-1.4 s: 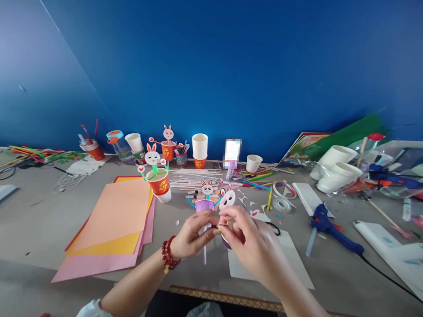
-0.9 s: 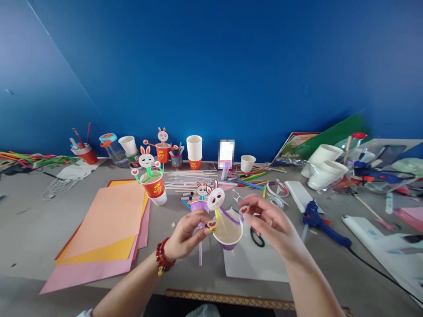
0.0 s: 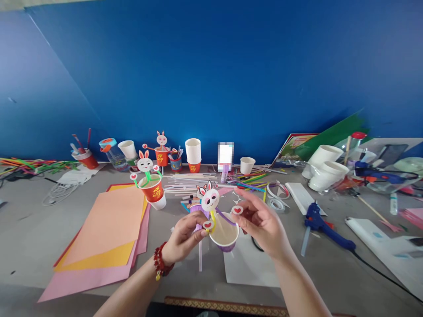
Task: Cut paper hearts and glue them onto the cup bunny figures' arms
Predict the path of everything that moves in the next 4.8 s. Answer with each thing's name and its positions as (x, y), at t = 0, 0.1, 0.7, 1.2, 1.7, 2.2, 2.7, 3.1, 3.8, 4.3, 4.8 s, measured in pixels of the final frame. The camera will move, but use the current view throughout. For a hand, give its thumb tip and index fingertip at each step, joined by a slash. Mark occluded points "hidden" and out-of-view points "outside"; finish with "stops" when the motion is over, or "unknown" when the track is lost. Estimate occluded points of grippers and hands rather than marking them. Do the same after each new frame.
purple cup bunny with yellow and purple arms: (222, 226) (222, 226) (218, 218) (220, 219) (216, 220) (214, 224) (218, 226) (218, 226) (217, 224) (220, 220) (224, 220)
left hand: (206, 230)/(209, 232) (206, 230)/(209, 232) (202, 222)/(206, 224) (202, 219)/(205, 213) (205, 221)/(205, 210) (197, 202)/(200, 199) (207, 199)/(208, 195) (209, 201)/(206, 201) (202, 203)/(204, 197) (202, 219)/(207, 217) (222, 237)/(221, 209)
right hand: (235, 213)/(233, 193) (235, 211)/(234, 191) (222, 238)/(218, 203) (216, 242)/(219, 202) (213, 242)/(216, 207) (214, 252)/(217, 202) (218, 252)/(218, 201) (220, 251)/(219, 200) (219, 248)/(218, 202) (221, 241)/(221, 208) (225, 247)/(224, 205)

